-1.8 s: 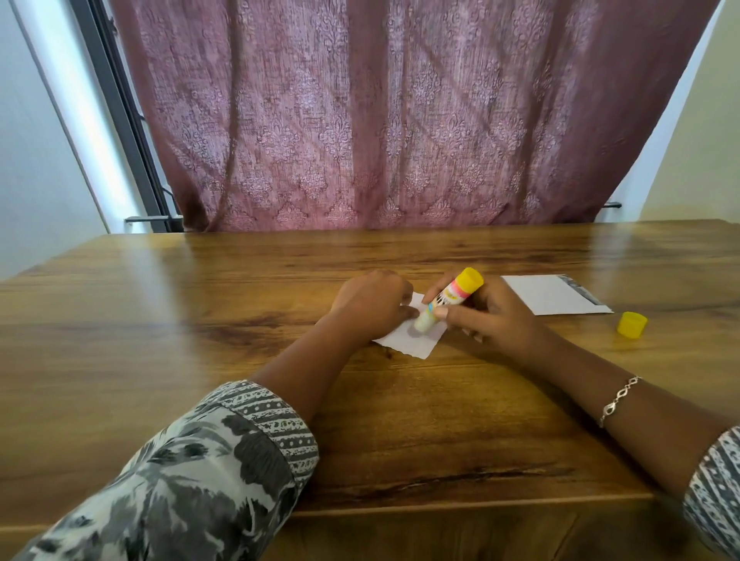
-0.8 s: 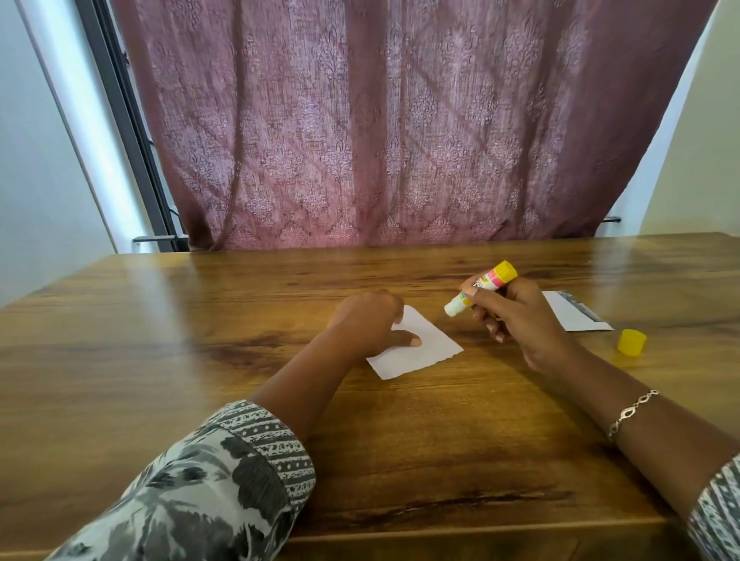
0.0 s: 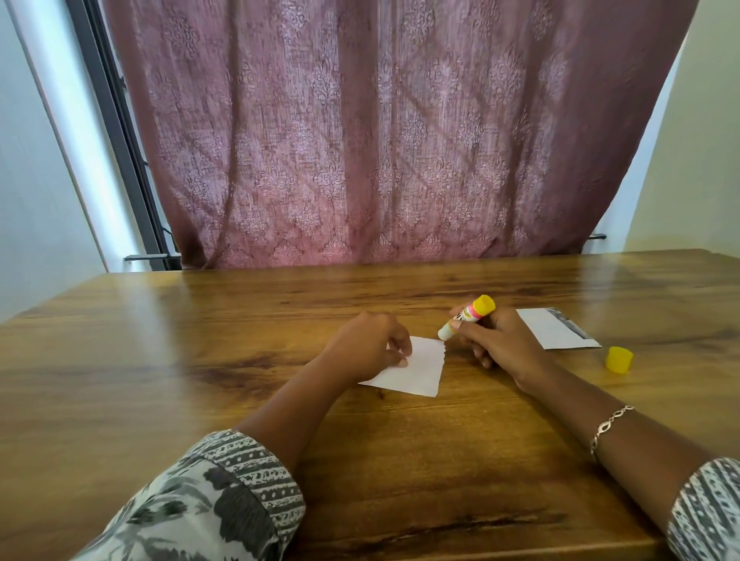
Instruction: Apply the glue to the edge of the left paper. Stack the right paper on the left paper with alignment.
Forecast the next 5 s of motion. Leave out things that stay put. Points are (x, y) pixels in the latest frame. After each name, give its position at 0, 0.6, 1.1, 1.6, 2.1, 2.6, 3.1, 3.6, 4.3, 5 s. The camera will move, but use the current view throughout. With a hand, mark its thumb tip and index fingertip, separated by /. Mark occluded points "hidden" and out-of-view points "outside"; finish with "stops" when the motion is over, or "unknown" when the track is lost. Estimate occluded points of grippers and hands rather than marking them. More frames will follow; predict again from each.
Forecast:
yellow and white glue stick: (466, 318) (460, 319) (458, 323) (453, 333) (449, 348) (467, 329) (610, 300) (674, 329) (659, 345) (678, 343)
left hand: (405, 355)/(410, 348) (405, 356)/(411, 347) (406, 355)/(411, 347) (408, 356)/(410, 347) (409, 356)/(409, 346) (405, 361)/(415, 347) (414, 354)/(426, 341) stops
right hand: (449, 316)/(448, 311) (443, 321)/(446, 310) (440, 327)/(439, 315) (433, 340)/(435, 332) (429, 358)/(424, 350) (453, 346)/(444, 326) (617, 305)/(606, 295) (662, 341)/(657, 308) (636, 364)/(655, 327) (511, 304)/(520, 301)

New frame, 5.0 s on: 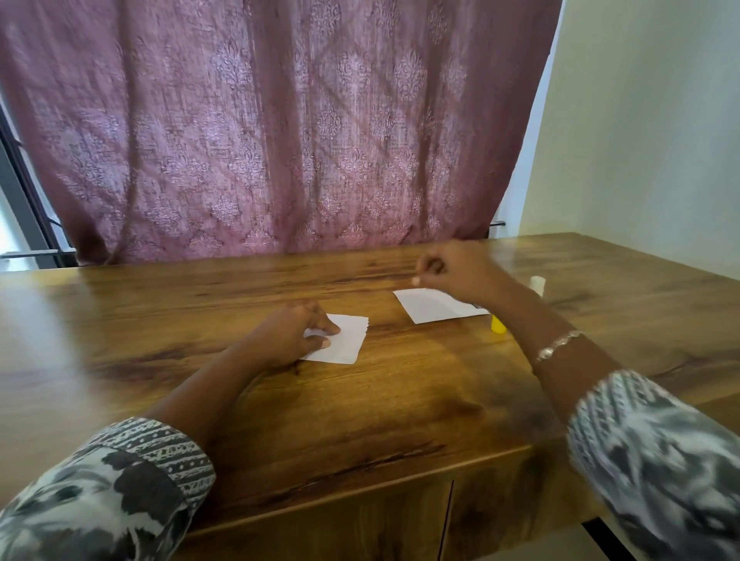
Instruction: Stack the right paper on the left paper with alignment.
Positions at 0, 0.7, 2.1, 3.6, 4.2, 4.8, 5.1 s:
plain white paper square: (333, 338) (333, 338) (320, 340) (347, 252) (309, 316) (315, 318) hidden
white paper with printed strip: (438, 304) (405, 284) (366, 267) (354, 297) (358, 290) stops
left hand: (328, 336)/(340, 323) (332, 333)/(340, 319) (304, 323)/(273, 329) (301, 287)/(311, 276) (304, 285)/(313, 275) (309, 285)/(319, 275) (312, 283)/(320, 274)
right hand: (412, 281)/(421, 278) (416, 284)/(418, 283) (401, 263)/(396, 257) (387, 273)/(391, 260) (392, 270)/(394, 260) stops

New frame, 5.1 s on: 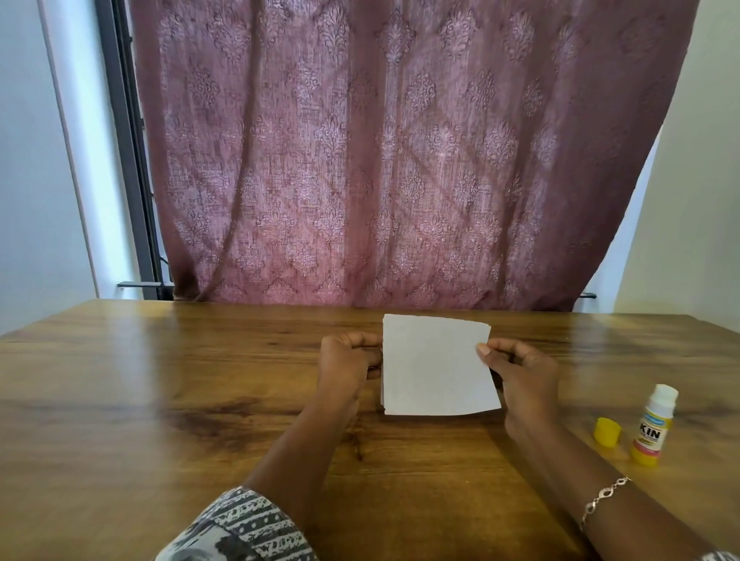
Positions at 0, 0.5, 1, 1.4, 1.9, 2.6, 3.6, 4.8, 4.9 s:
white paper with printed strip: (438, 365) (435, 366) (428, 357) (421, 367) (420, 370) (385, 357) (386, 361) (385, 345) (385, 341)
left hand: (383, 352)/(394, 345) (383, 350)/(395, 342) (377, 313)/(396, 326) (380, 321)/(386, 300) (380, 324)/(386, 318) (362, 306)/(366, 308) (357, 305)/(361, 310) (333, 305)/(340, 310) (334, 305)/(340, 309)
right hand: (474, 347)/(479, 340) (475, 345)/(482, 342) (473, 347)/(472, 347) (464, 351)/(460, 349) (464, 352)/(459, 351) (390, 310)/(385, 301) (383, 312)/(383, 316) (419, 306)/(420, 305) (421, 306)/(422, 309)

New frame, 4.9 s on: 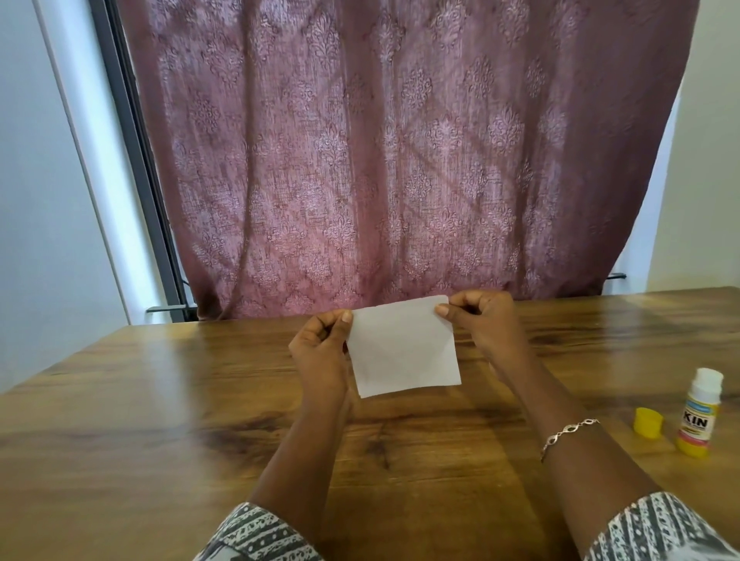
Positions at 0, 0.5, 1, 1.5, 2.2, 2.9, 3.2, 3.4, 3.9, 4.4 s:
white paper with printed strip: (402, 346) (407, 346) (392, 346) (377, 339) (399, 358) (398, 348) (382, 339) (387, 327) (404, 324) (409, 354)
left hand: (348, 314)/(353, 318) (426, 291)/(419, 291) (390, 293)/(392, 297) (358, 284)/(361, 282) (410, 302)/(410, 292) (391, 291)/(393, 300) (360, 280)/(363, 283) (345, 280)/(351, 284) (354, 284)/(348, 278) (413, 312)/(404, 322)
right hand: (436, 306)/(437, 310) (417, 302)/(418, 306) (409, 325)/(412, 323) (419, 330)/(421, 329) (417, 309)/(425, 314) (408, 323)/(410, 324) (414, 333)/(417, 335) (430, 318)/(431, 316) (447, 300)/(450, 305) (423, 311)/(423, 317)

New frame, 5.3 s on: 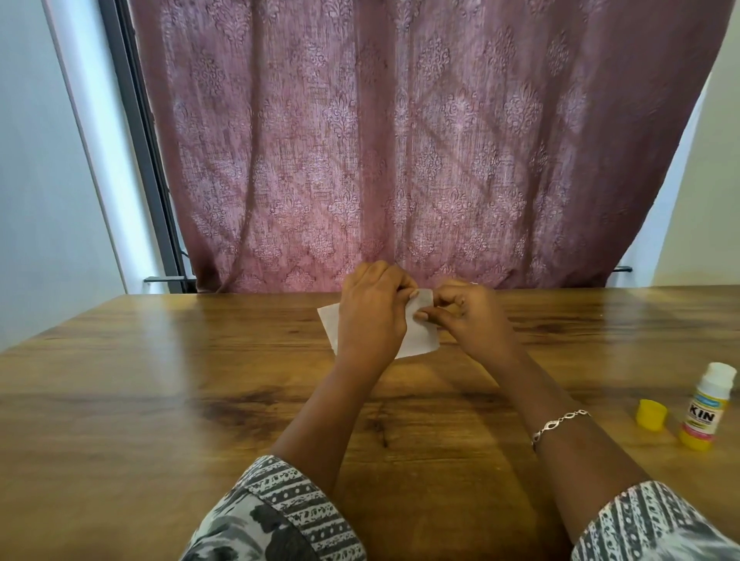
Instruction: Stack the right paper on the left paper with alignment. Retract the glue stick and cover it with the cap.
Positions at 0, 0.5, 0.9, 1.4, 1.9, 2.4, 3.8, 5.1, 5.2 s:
yellow and white glue stick: (705, 407) (705, 407) (705, 407) (705, 407) (705, 407) (705, 407) (705, 407) (479, 309) (475, 312)
white paper with printed strip: (405, 327) (386, 311) (391, 315) (409, 320) (411, 347) (408, 363) stops
left hand: (406, 284)/(407, 293) (375, 267)/(376, 269) (359, 261)/(361, 264) (373, 289)/(369, 292) (394, 348)/(377, 318) (410, 376)/(380, 347) (471, 373)/(440, 324) (484, 317)/(485, 304) (481, 317)/(479, 304)
right hand: (413, 311)/(433, 318) (420, 324)/(422, 321) (431, 296)/(436, 303) (436, 297)/(436, 293) (422, 335)/(433, 301) (410, 364)/(421, 343) (712, 450)/(719, 409) (477, 340)/(468, 317) (475, 344)/(467, 319)

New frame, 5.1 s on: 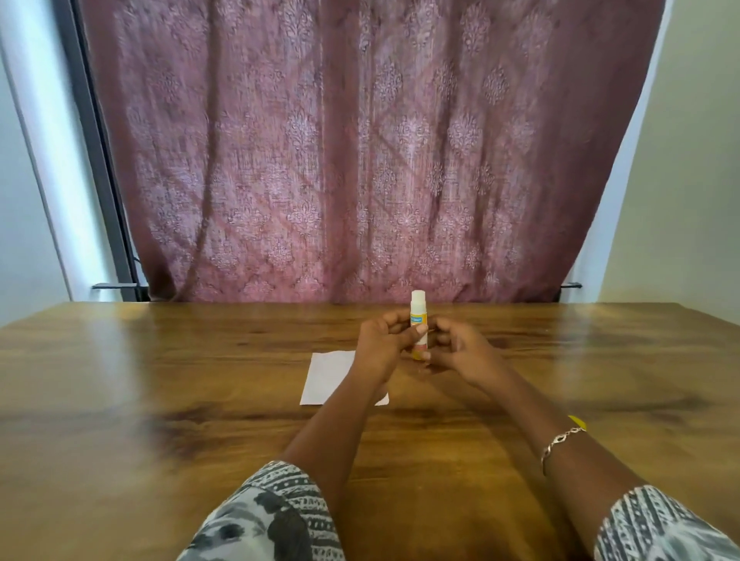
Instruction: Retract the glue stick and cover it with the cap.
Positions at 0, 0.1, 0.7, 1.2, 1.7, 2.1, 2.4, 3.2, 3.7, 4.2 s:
yellow and white glue stick: (419, 325) (414, 328) (410, 332) stops
left hand: (424, 332)/(426, 320) (421, 333)/(421, 319) (419, 333)/(419, 323) (423, 338)/(413, 326) (423, 339)/(412, 328) (424, 341)/(411, 328) (426, 343)/(413, 331) (424, 340)/(408, 328) stops
right hand: (417, 355)/(410, 333) (415, 359)/(407, 334) (407, 362)/(401, 339) (406, 367)/(402, 345) (402, 369)/(398, 341) (400, 372)/(397, 348) (398, 376)/(403, 347) (406, 366)/(402, 349) (398, 370)/(403, 348) (399, 371)/(402, 349)

